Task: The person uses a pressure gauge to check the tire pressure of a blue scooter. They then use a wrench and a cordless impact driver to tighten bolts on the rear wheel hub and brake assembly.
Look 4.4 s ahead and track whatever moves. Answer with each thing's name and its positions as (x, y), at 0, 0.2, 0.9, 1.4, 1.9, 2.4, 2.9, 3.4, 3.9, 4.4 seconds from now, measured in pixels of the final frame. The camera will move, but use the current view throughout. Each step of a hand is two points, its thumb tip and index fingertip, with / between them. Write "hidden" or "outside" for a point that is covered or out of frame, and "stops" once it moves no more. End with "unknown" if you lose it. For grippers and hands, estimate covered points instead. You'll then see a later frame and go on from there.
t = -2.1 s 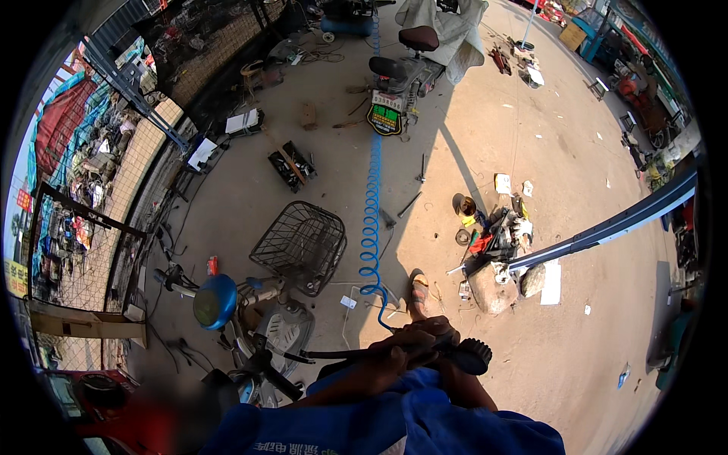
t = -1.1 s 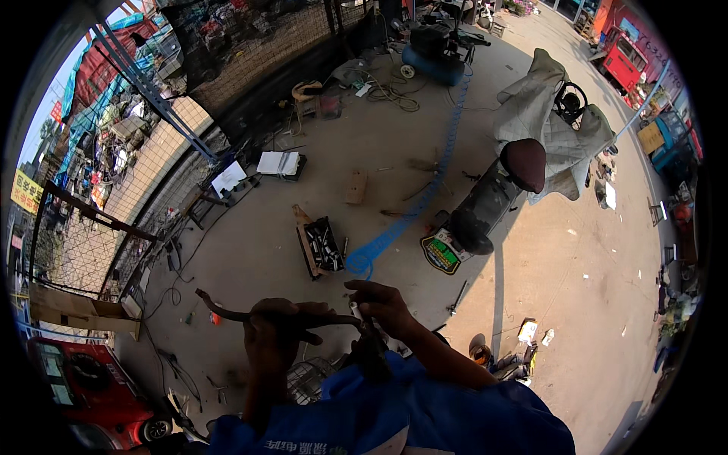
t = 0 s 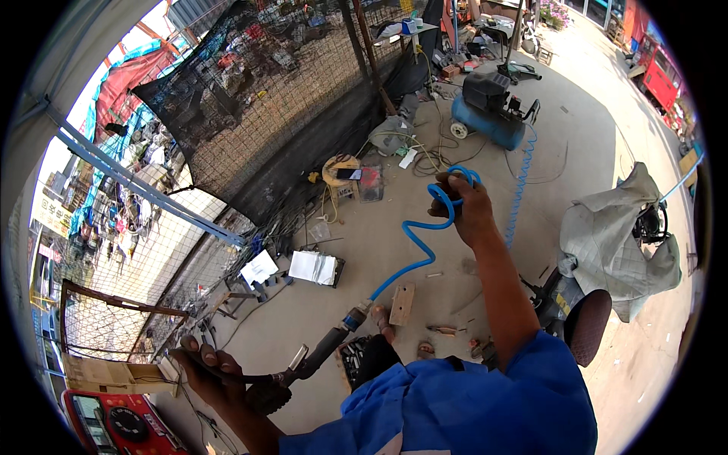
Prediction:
tire inflator with pressure gauge: (284, 379) (273, 298) (312, 132) (355, 87) (335, 65) (324, 24) (312, 12) (316, 11) (312, 21) (311, 28)
blue coiled air hose: (444, 205) (435, 170) (426, 143) (378, 88) (345, 63) (336, 29) (347, 32) (340, 49) (341, 64) (340, 96)
left hand: (171, 353)/(189, 346) (183, 261)/(206, 257) (281, 114)/(300, 122) (353, 80)/(359, 90) (337, 60)/(337, 63) (317, 115)/(318, 121) (333, 116)/(335, 121) (340, 117)/(342, 122) (353, 116)/(356, 124) (367, 135)/(370, 143)
right hand: (454, 181)/(441, 182) (445, 150)/(436, 155) (425, 131)/(423, 135) (361, 69)/(357, 75) (327, 41)/(325, 46) (312, 3)/(309, 7) outside outside (295, 6)/(298, 4) (308, 58)/(304, 55)

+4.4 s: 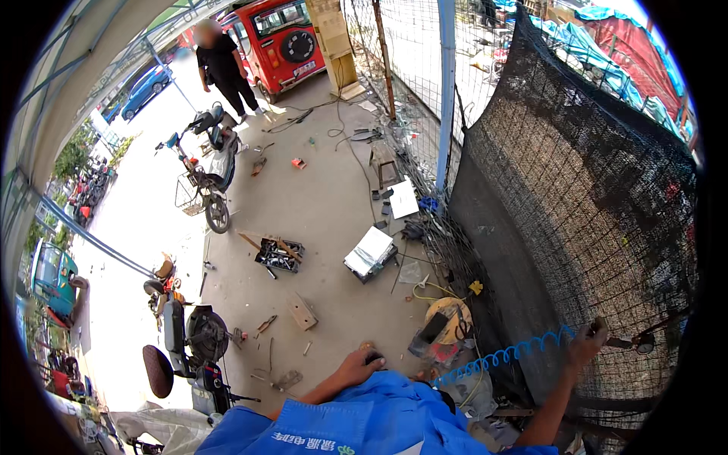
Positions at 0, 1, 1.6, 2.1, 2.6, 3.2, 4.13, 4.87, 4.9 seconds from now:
blue coiled air hose: (500, 358) hidden outside outside hidden hidden hidden hidden hidden
left hand: (383, 361)/(381, 358) (265, 357)/(270, 361) (223, 306)/(228, 311) (182, 298)/(185, 302) (168, 305)/(166, 311) (158, 293)/(158, 303) (139, 252)/(140, 255) (139, 221)/(140, 226) (138, 218)/(140, 222)
right hand: (589, 327)/(599, 320) (392, 294)/(397, 294) (355, 237)/(358, 238) (306, 230)/(309, 231) (256, 226)/(256, 224) (208, 211)/(211, 212) (180, 203)/(182, 205) (185, 190)/(188, 192) (185, 187)/(187, 189)

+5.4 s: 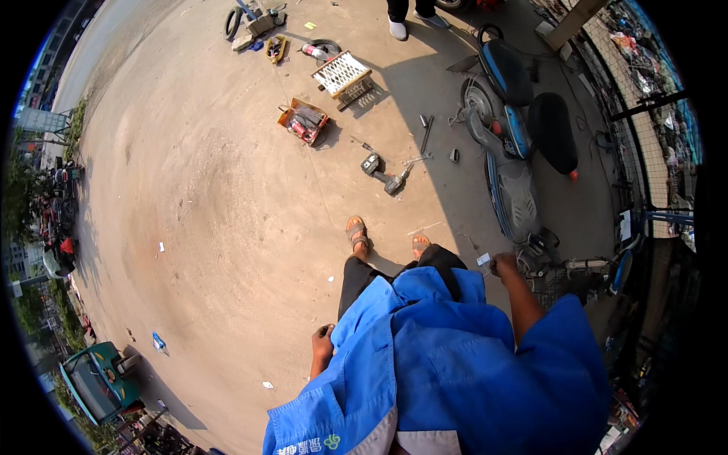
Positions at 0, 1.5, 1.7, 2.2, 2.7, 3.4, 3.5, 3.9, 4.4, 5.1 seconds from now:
left hand: (328, 324)/(330, 325) (268, 209)/(269, 214) (263, 176)/(265, 181) (239, 125)/(241, 130) (237, 131)/(239, 137) (236, 128)/(238, 134) (237, 126)/(238, 133) (265, 115)/(266, 120) (316, 116)/(318, 116) (310, 89)/(309, 94)
right hand: (490, 257)/(490, 260) (450, 252)/(447, 253) (436, 247)/(435, 248) (382, 239)/(378, 245) (374, 219)/(374, 226) (372, 223)/(376, 228) (376, 223)/(379, 228) (378, 197)/(379, 205) (382, 206)/(382, 214) (350, 182)/(345, 185)

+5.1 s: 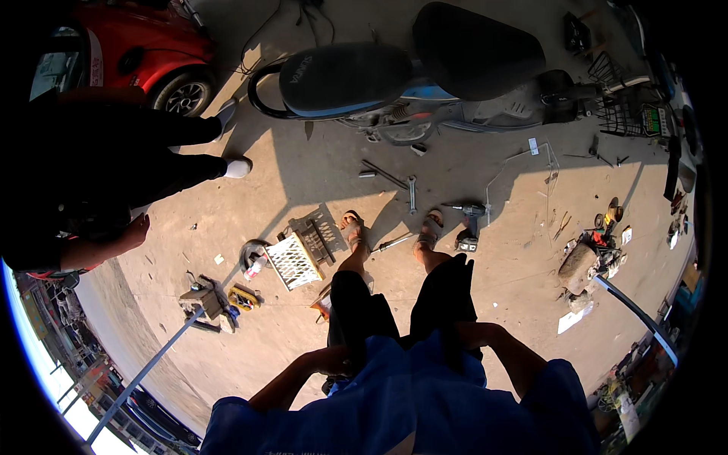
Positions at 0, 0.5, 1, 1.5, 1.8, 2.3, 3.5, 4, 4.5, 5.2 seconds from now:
small gray axle cover: (417, 149) (417, 149) (416, 147) (396, 146) (376, 152) (368, 145) (364, 126) (363, 120) stops
left hand: (349, 371)/(353, 369) (371, 240)/(368, 239) (378, 165)/(376, 165) (369, 153)/(366, 151) (373, 152)/(371, 147) (363, 137)/(365, 138) (356, 124)/(366, 125) (353, 120)/(365, 125) (349, 122)/(361, 125) (347, 120)/(351, 119)
right hand: (455, 342)/(452, 342) (409, 197)/(409, 197) (421, 155)/(425, 144) (397, 151)/(399, 149) (381, 155)/(381, 155) (374, 141)/(374, 145) (375, 129)/(374, 126) (363, 134)/(370, 120) (357, 139)/(369, 123) (360, 132)/(367, 123)

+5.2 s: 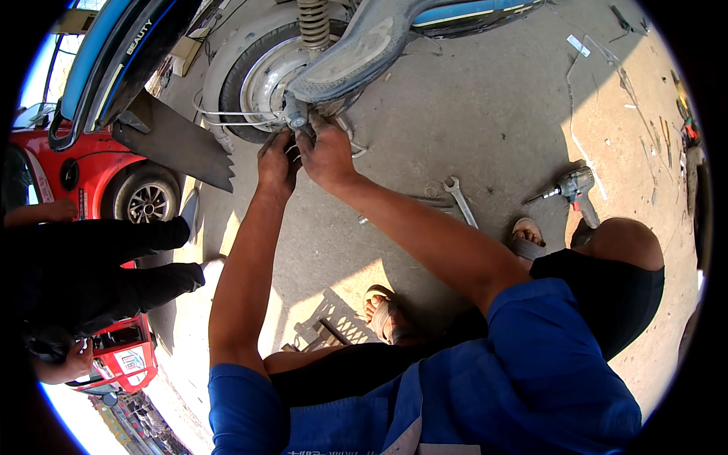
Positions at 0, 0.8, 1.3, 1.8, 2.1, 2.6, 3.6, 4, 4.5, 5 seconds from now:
small gray axle cover: (296, 114) (301, 130) (318, 140) (311, 133) (315, 131) (301, 129) (323, 121) (334, 118) stops
left hand: (283, 130)/(292, 126) (286, 127)/(312, 128) (300, 142)/(328, 134) (293, 139)/(322, 126) (289, 124)/(318, 124) (293, 132)/(306, 133) (299, 118)/(324, 116) (309, 117)/(333, 115) (317, 122)/(324, 124) (317, 117)/(326, 117)
right hand: (301, 132)/(308, 111) (314, 139)/(317, 118) (338, 123)/(345, 129) (337, 121)/(333, 126) (344, 108)/(342, 120) (346, 103)/(345, 113) (348, 105)/(347, 115) (355, 105)/(353, 115) (355, 97)/(355, 102) (354, 92)/(355, 92)

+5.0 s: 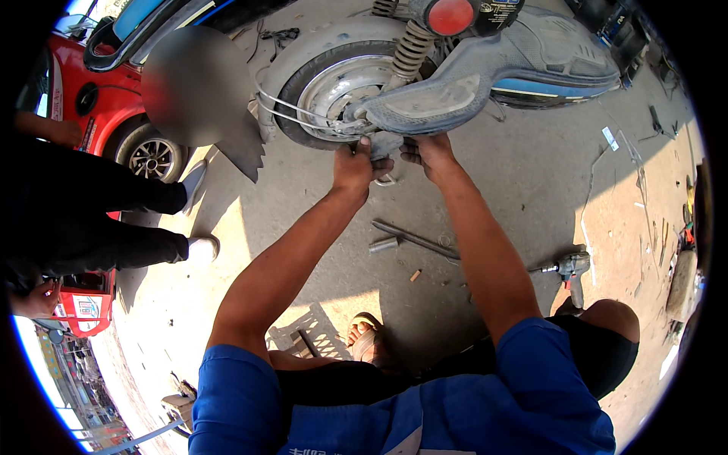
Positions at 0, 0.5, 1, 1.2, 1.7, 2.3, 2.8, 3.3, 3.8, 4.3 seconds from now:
small gray axle cover: (384, 144) (382, 143) (375, 145) (378, 143) (378, 139) (374, 134) (371, 137) (373, 137) (366, 137) (374, 137)
left hand: (366, 138)/(372, 140) (364, 135)/(365, 138) (358, 135)/(365, 135) (360, 134)/(363, 131) (363, 130)/(369, 129) (380, 145)/(358, 133) (381, 149)/(368, 130) (381, 152)/(367, 131) (379, 148)/(361, 129) (382, 145)/(363, 129)
right hand: (408, 125)/(407, 125) (400, 123)/(398, 123) (398, 122)/(393, 123) (401, 124)/(393, 125) (390, 131)/(386, 135) (391, 129)/(385, 134) (388, 129)/(384, 135) (389, 129)/(385, 136) (383, 129)/(376, 141) (523, 188)/(524, 197)

